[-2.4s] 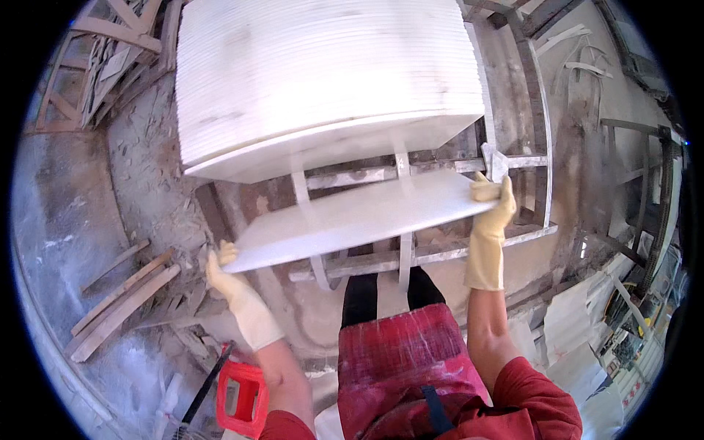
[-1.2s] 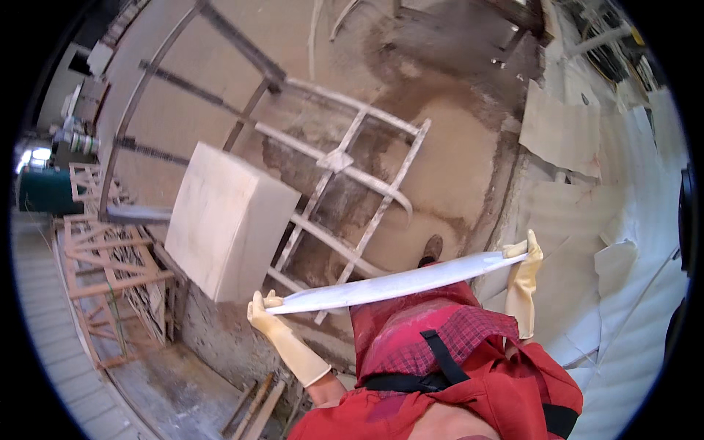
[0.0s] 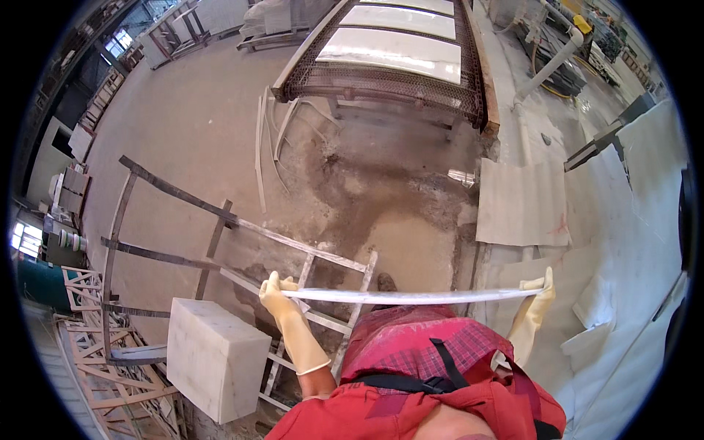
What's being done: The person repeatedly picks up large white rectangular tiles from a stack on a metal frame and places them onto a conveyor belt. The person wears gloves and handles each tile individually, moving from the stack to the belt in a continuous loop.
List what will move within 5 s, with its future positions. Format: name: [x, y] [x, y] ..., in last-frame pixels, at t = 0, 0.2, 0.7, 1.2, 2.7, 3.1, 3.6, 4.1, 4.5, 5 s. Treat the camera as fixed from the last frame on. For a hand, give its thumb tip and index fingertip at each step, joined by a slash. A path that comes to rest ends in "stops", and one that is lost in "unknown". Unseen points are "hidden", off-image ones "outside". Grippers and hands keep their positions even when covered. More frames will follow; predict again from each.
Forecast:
plain white marble tile: [409, 297] [397, 254] [368, 154] [369, 90] [374, 91] [377, 91] [374, 95] [374, 96] [373, 90] [360, 74]
left hand: [272, 274]/[278, 283] [259, 239]/[266, 248] [245, 169]/[251, 177] [280, 81]/[283, 85] [295, 110]/[291, 122] [295, 105]/[293, 119] [291, 104]/[286, 119] [293, 103]/[289, 117] [294, 100]/[290, 113] [295, 96]/[290, 110]
right hand: [553, 271]/[536, 288] [549, 223]/[534, 241] [492, 118]/[484, 133] [479, 82]/[469, 91] [466, 77]/[465, 77] [459, 116]/[459, 138] [455, 129]/[457, 150] [455, 129]/[456, 149] [453, 121]/[463, 134] [373, 50]/[376, 47]

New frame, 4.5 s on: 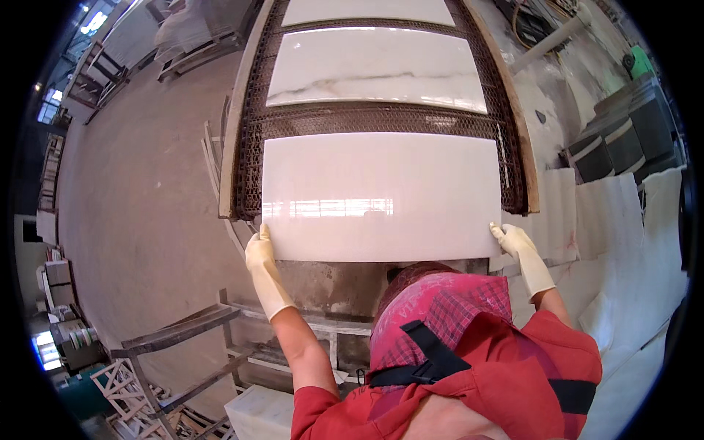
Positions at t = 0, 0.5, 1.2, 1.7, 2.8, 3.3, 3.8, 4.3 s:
plain white marble tile: [381, 196] [362, 191] [343, 169] [337, 172] [372, 192] stops
white marble tile with grey vein: [376, 66] [376, 66] [386, 61] [362, 61] [378, 54] stops
left hand: [263, 224]/[264, 236] [262, 220]/[263, 235] [263, 211]/[266, 228] [263, 213]/[267, 228] [356, 341]/[367, 341] [418, 410]/[426, 403] [481, 398]/[478, 392] outside/[423, 437]
right hand: [493, 224]/[502, 233] [367, 122]/[370, 109] [285, 98]/[274, 85] [287, 118]/[283, 118] [347, 289]/[334, 291] [386, 420]/[381, 424] outside outside/[366, 439]

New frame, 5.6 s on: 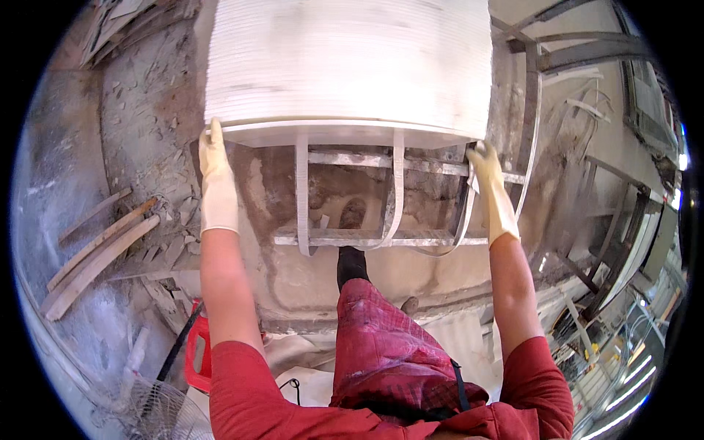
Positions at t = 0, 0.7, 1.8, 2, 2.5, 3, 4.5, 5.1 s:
white marble tile with brown vein: [343, 133] [361, 169] [462, 396] [476, 406] [517, 384] [566, 355] [624, 283] [627, 273]
left hand: [215, 120]/[209, 125] [213, 163]/[226, 166] [438, 357]/[432, 364] [485, 369]/[481, 373] [553, 326]/[552, 328] [602, 286]/[601, 290] [651, 229]/[651, 229] [651, 222]/[649, 221]
right hand: [468, 148]/[482, 140] [462, 174]/[454, 170] [478, 405]/[472, 406] [480, 416]/[475, 417] [507, 401]/[504, 403] [552, 380]/[548, 380] [596, 325]/[596, 324] [600, 317]/[601, 316]

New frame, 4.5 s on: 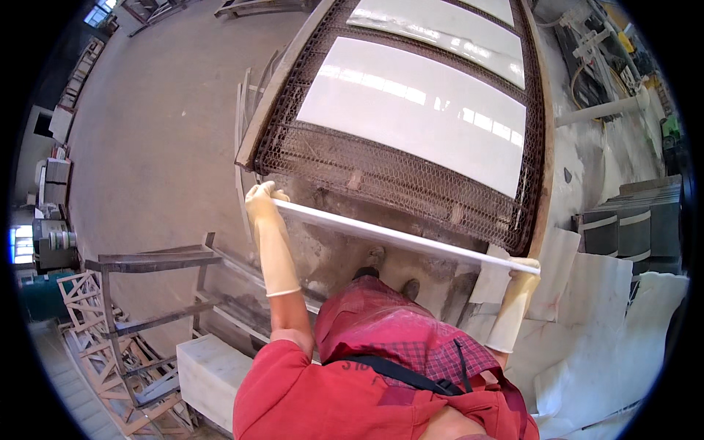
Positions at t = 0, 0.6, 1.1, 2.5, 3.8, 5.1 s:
white marble tile with brown vein: [403, 239] [398, 202] [403, 199] [400, 203] [395, 206] [404, 199]
left hand: [270, 183]/[267, 186] [279, 144]/[281, 150] [288, 121]/[288, 132] [277, 194]/[280, 206] [276, 191]/[276, 204] [268, 190]/[278, 198]
right hand: [519, 263]/[516, 263] [519, 233]/[518, 227] [515, 220]/[511, 199] [501, 253]/[490, 262] unknown

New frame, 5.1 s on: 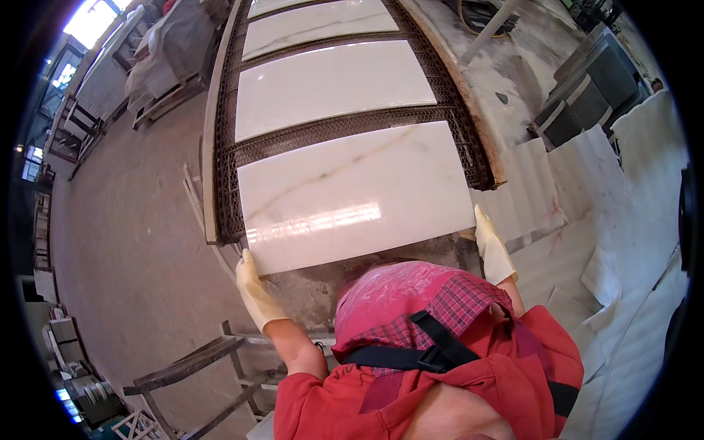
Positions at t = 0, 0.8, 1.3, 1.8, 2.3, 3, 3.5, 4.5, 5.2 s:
left hand: [243, 249]/[255, 253] [327, 321]/[344, 321] [392, 365]/[405, 359] [422, 384]/[426, 376] [481, 416]/[480, 410] [463, 439]/[462, 434] outside outside outside
right hand: [477, 202]/[466, 212] [463, 224]/[458, 234] [470, 233]/[469, 242] [470, 267]/[473, 272] [432, 372]/[436, 364] [393, 412]/[399, 405] outside outside/[318, 434] outside/[319, 434]

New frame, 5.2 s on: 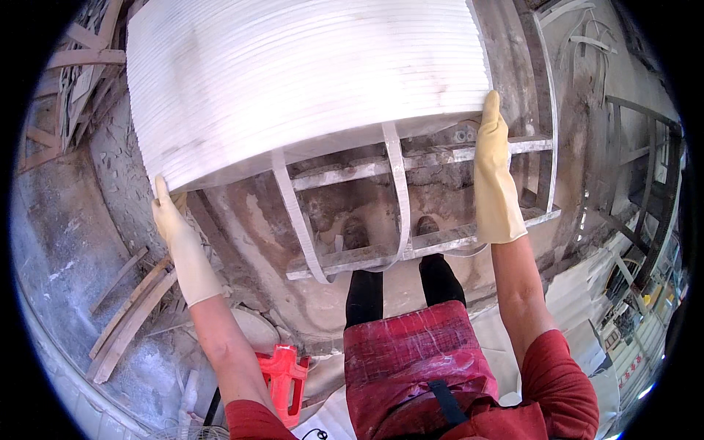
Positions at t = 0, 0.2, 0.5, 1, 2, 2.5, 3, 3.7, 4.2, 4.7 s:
white marble tile: [328, 143] [332, 141] [333, 140] [322, 145] [325, 138] [323, 142] [319, 162] [351, 272] [427, 397] [533, 410]
left hand: [156, 179]/[165, 187] [153, 184]/[162, 189] [152, 175]/[157, 184] [158, 176]/[160, 184] [154, 176]/[159, 184] [153, 177]/[159, 185] [163, 208]/[173, 210] [202, 293]/[216, 289] [250, 359]/[270, 369] [421, 431]/[424, 429]
right hand: [494, 93]/[472, 101] [492, 91]/[471, 99] [499, 98]/[473, 102] [497, 93]/[471, 96] [495, 93]/[470, 95] [475, 90]/[475, 99] [484, 109]/[478, 110] [512, 225]/[496, 224] [559, 373]/[548, 376] [576, 391]/[568, 393]

